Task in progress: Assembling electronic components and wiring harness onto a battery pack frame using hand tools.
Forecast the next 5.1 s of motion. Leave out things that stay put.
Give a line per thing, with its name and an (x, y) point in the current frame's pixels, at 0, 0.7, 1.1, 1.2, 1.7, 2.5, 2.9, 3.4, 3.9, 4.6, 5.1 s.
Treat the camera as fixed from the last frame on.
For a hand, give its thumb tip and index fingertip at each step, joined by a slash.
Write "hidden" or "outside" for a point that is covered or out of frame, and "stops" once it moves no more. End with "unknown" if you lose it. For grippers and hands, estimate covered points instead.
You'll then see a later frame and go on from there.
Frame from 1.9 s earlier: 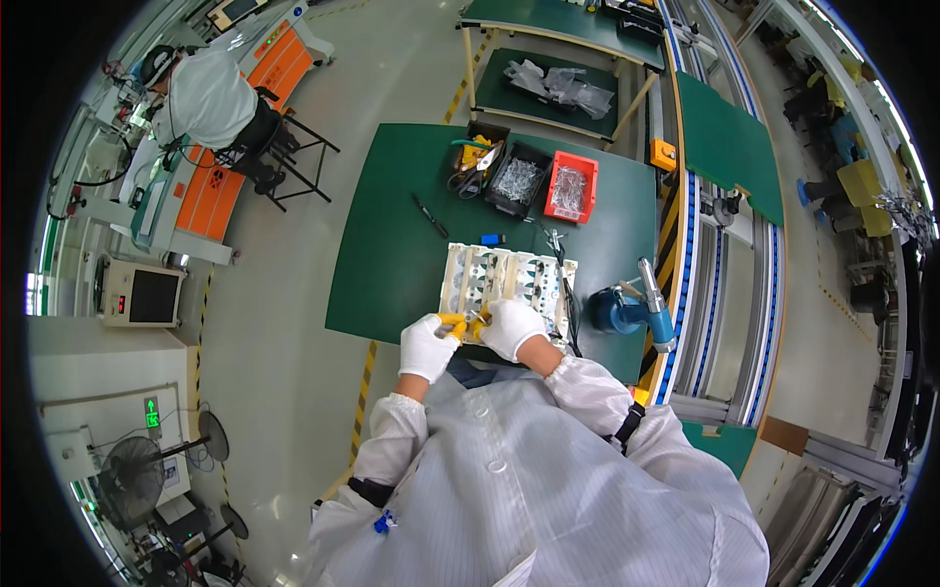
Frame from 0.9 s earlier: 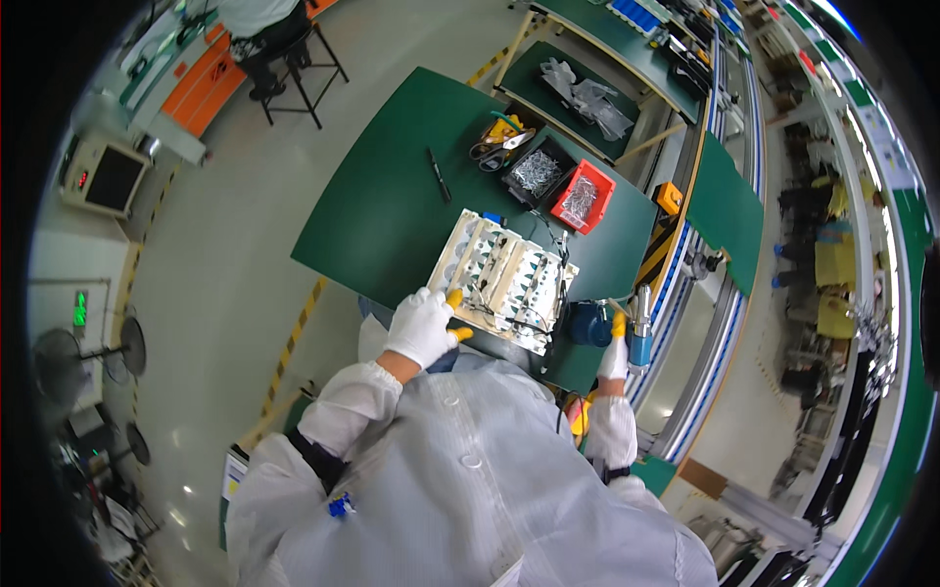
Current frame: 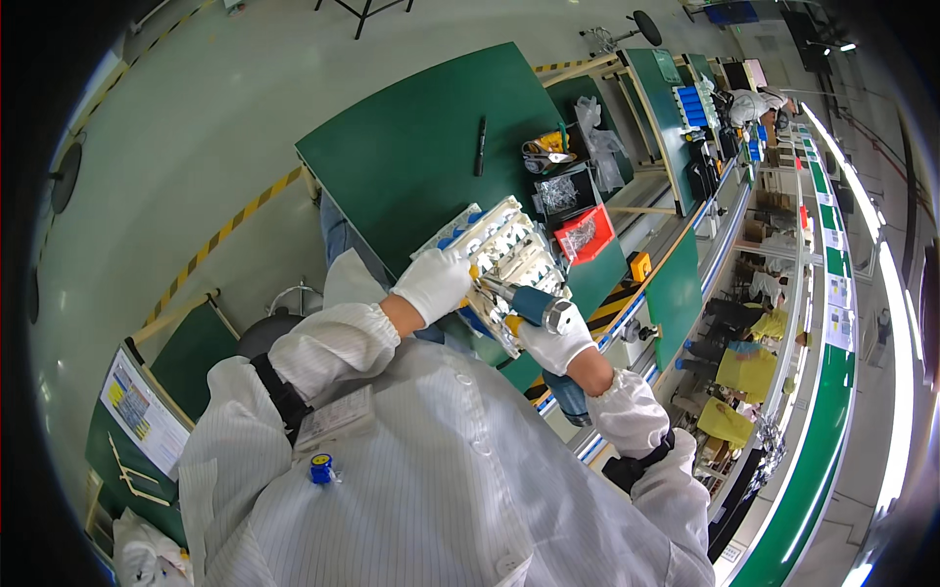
blue pneumatic rivet gun: (548, 329) (536, 308) (539, 314) (541, 316) (536, 312) (590, 296) (591, 314) (559, 378) stops
left hand: (457, 284)/(455, 277) (459, 306)/(455, 303) (445, 313)/(449, 306) (445, 317)/(451, 306) (445, 311)/(454, 298) (220, 361)/(214, 354) (234, 381)/(234, 381) (186, 194)/(186, 193) (153, 164)/(155, 168) (270, 5)/(273, 9) outside
right hand: (516, 323)/(516, 314) (506, 297)/(501, 288) (504, 300)/(500, 289) (505, 300)/(501, 288) (504, 301)/(505, 293) (595, 265)/(592, 269) (593, 287)/(595, 285) (544, 357)/(545, 361) (374, 283)/(385, 291) (476, 17)/(475, 18) (344, 26)/(343, 38)

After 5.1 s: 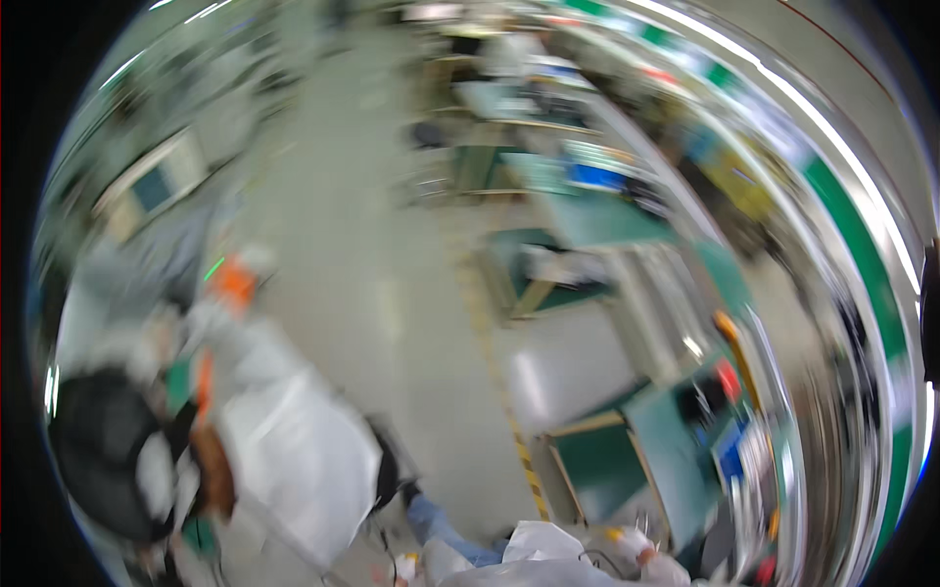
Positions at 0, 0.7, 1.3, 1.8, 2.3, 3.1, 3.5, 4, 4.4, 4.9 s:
left hand: (414, 549)/(412, 546) outside outside outside (776, 503)/(768, 499) (772, 503)/(770, 507) (769, 500)/(764, 504) (794, 522)/(791, 525) (785, 497)/(783, 496) (781, 485)/(778, 481)
right hand: (614, 541)/(613, 538) outside outside outside (772, 553)/(767, 552) (775, 552)/(765, 556) (769, 547)/(755, 549) (772, 546)/(770, 544) (784, 525)/(779, 525) (784, 519)/(768, 531)

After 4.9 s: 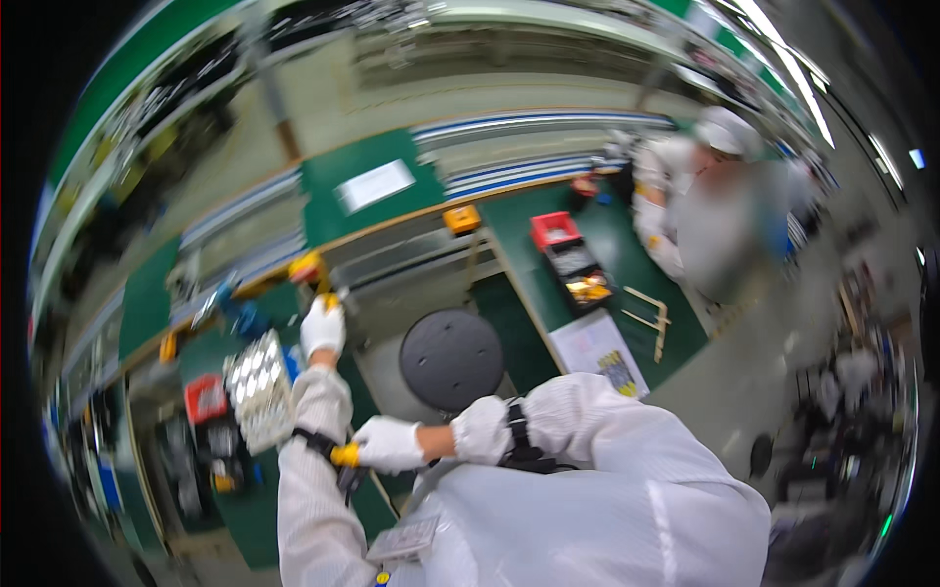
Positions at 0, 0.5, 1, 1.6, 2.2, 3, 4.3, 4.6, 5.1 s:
left hand: (333, 301)/(330, 300) (371, 317)/(385, 318) (425, 396)/(416, 390) (320, 295)/(336, 289) (477, 365)/(473, 356) (418, 396)/(438, 389) (272, 424)/(271, 429) stops
right hand: (337, 454)/(369, 468) (358, 437)/(384, 452) (349, 423)/(371, 447) (350, 453)/(367, 457) (374, 238)/(373, 253) (289, 321)/(287, 336) (271, 399)/(269, 404) stops

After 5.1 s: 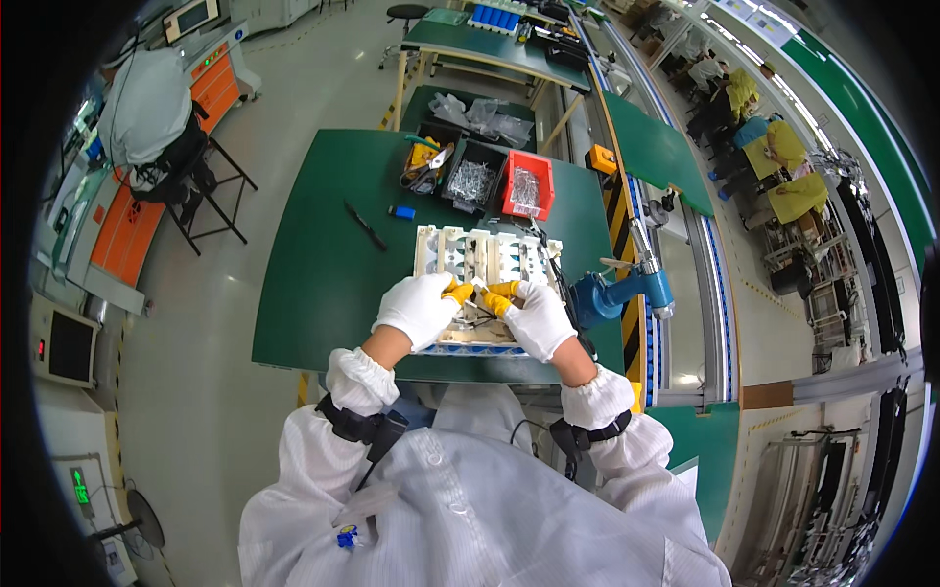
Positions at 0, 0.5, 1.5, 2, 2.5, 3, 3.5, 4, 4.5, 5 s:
left hand: (455, 299)/(450, 291) (450, 306)/(441, 301) (448, 299)/(437, 274) (449, 302)/(428, 272) (452, 299)/(426, 271) (453, 300)/(425, 271) (474, 181)/(472, 173) (467, 198)/(464, 198) (473, 173)/(462, 171) (309, 289)/(302, 287)
right hand: (494, 305)/(490, 297) (496, 296)/(493, 287) (478, 311)/(480, 297) (470, 311)/(472, 306) (469, 310)/(478, 306) (469, 313)/(479, 306) (464, 316)/(473, 313) stops

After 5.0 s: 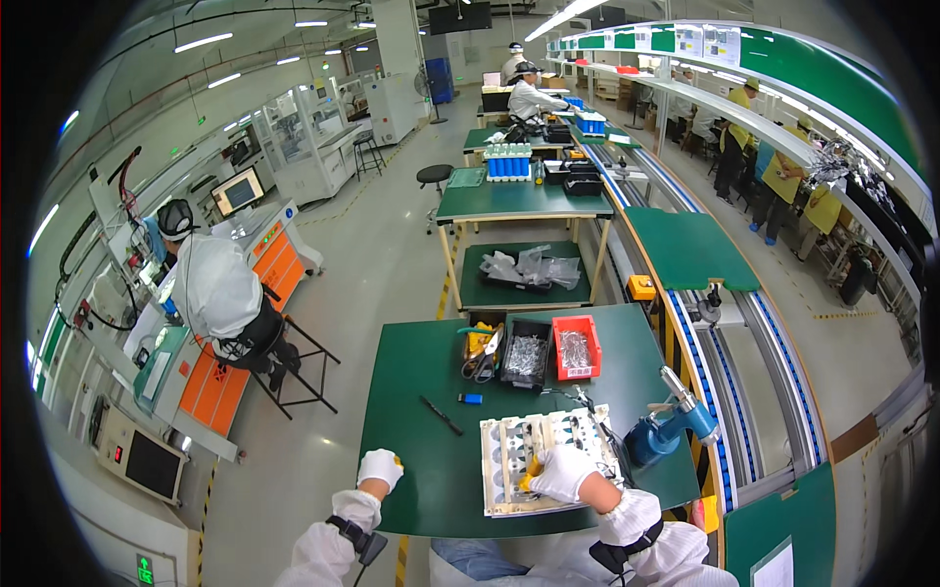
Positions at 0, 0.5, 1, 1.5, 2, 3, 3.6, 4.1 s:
blue pneumatic rivet gun: (673, 429) (673, 429) (673, 429) (673, 429) (673, 429) (588, 482) (580, 467) (635, 373)
left hand: (397, 466)/(391, 463) (430, 469)/(426, 455) (497, 486)/(496, 478) (500, 483)/(507, 473) (510, 486)/(506, 484) (523, 477)/(515, 476) (519, 480)/(515, 473) (525, 469)/(522, 469)
right hand: (526, 483)/(533, 477) (526, 477)/(534, 471) (528, 481)/(536, 474) (529, 480)/(533, 473) (630, 452)/(640, 454) (577, 482)/(582, 477) (565, 474)/(569, 465) (617, 342)/(615, 350)

